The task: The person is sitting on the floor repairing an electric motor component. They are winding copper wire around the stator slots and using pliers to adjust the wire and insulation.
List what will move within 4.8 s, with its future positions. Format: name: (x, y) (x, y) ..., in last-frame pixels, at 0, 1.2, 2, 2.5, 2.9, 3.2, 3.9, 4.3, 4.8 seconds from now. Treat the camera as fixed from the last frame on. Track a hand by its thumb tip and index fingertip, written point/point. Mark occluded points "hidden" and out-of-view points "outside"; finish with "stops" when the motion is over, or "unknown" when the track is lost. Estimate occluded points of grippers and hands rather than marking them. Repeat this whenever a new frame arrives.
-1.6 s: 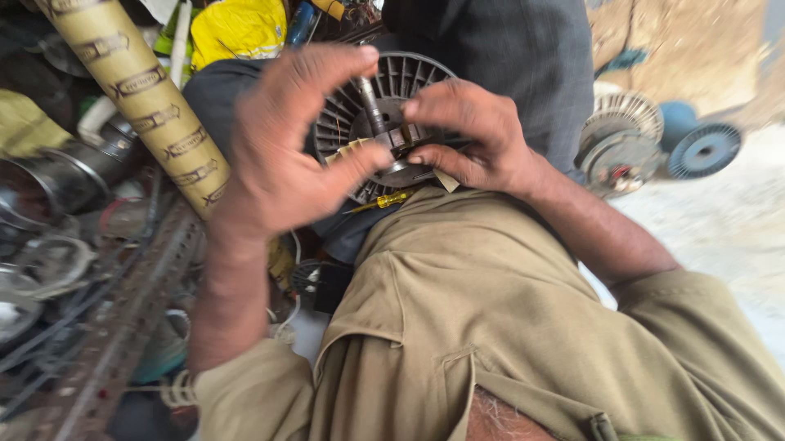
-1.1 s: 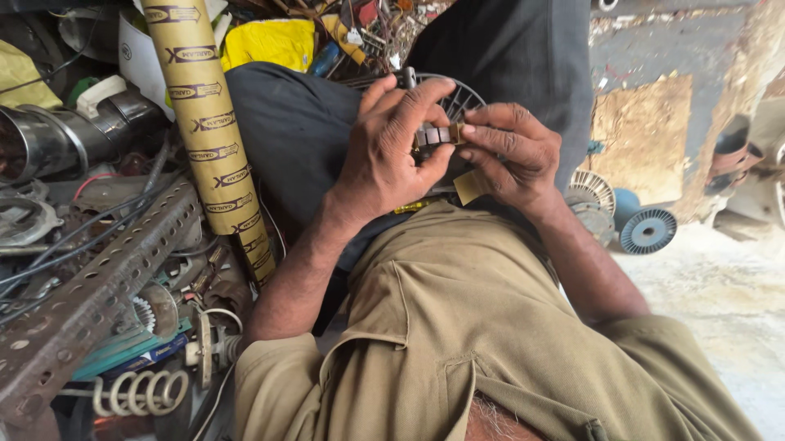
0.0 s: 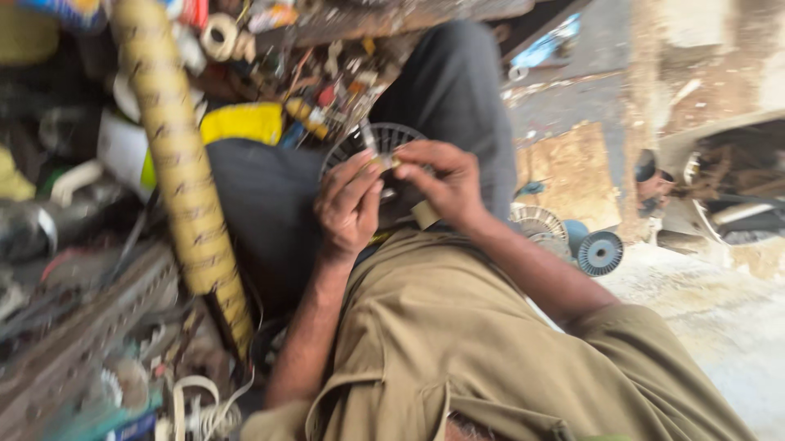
motor stator with steel shaft: (381, 164) (376, 155) (379, 163) (366, 171) (366, 171) (366, 171) (394, 168) (390, 207) (413, 192)
left hand: (378, 179)/(376, 168) (382, 179)/(369, 175) (387, 182)/(375, 183) (371, 141)/(364, 144) (360, 166)/(353, 165) (375, 214)/(371, 210) (356, 181)/(344, 157) (380, 200)/(367, 184) (406, 230)/(363, 184)
right hand: (401, 172)/(402, 158) (397, 145)/(367, 151) (383, 159)/(373, 158) (375, 115)/(379, 110) (362, 154)/(339, 152) (387, 135)/(383, 124) (424, 179)/(415, 160) (431, 228)/(413, 192) (440, 215)/(425, 180)

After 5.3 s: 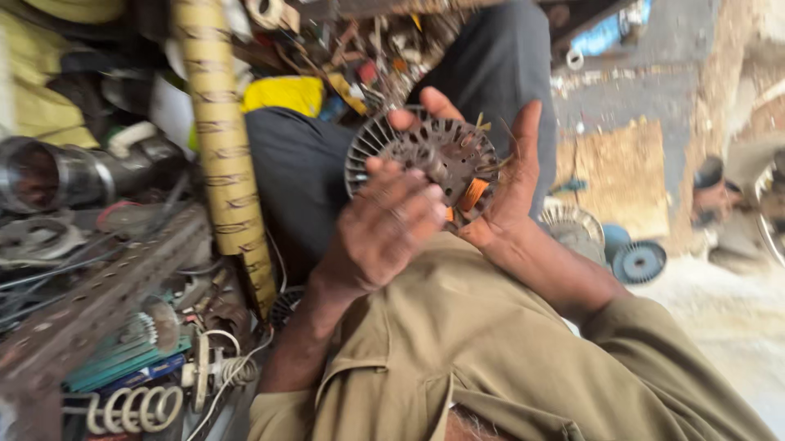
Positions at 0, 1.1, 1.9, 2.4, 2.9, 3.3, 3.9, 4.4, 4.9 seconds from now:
motor stator with steel shaft: (442, 168) (451, 147) (404, 147) (410, 144) (397, 133) (397, 133) (397, 133) (392, 139) (404, 142)
thin copper winding wire: (451, 46) (451, 46) (426, 72) (409, 89) (407, 77) (406, 68) (405, 57) (412, 83) (420, 110)
left hand: (441, 234)/(441, 202) (430, 208)/(421, 182) (386, 170)/(380, 140) (397, 169)/(393, 140) (415, 106)/(404, 91) (438, 69)/(441, 64) (393, 67)/(397, 63) (412, 171)/(408, 163) (408, 165)/(397, 165)
right hand: (544, 107)/(430, 108) (523, 103)/(459, 92) (447, 168)/(439, 140) (448, 137)/(449, 119) unknown

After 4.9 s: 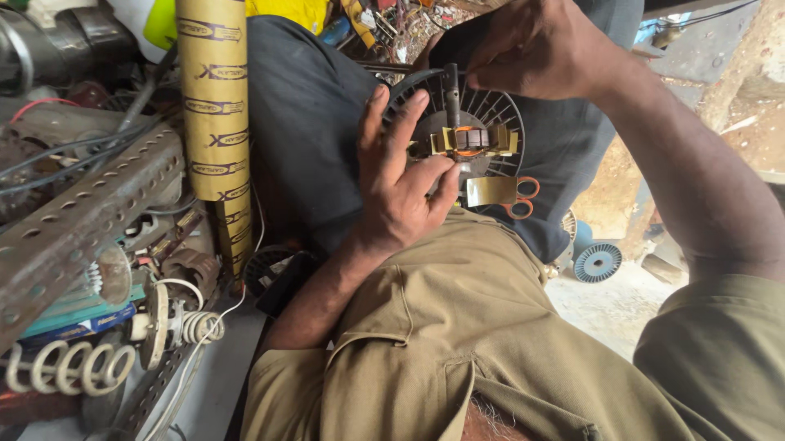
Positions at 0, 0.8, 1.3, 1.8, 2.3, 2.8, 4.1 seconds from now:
motor stator with steel shaft: (461, 141) (456, 144) (443, 128) (442, 123) (440, 125) (463, 122) (488, 115)
thin copper winding wire: (464, 92) (502, 91) (531, 91) (518, 27) (503, 33) (487, 39) hidden
left hand: (452, 164)/(441, 162) (465, 107)/(463, 84) (434, 151)/(403, 76) (465, 146)/(462, 136) (443, 143)/(410, 67) (465, 153)/(465, 114) (304, 223)/(298, 212)
right hand: (479, 84)/(475, 72) (498, 233)/(480, 217) (510, 231)/(503, 216) (530, 116)/(525, 111) (495, 68)/(506, 45) (489, 137)/(503, 120) unknown

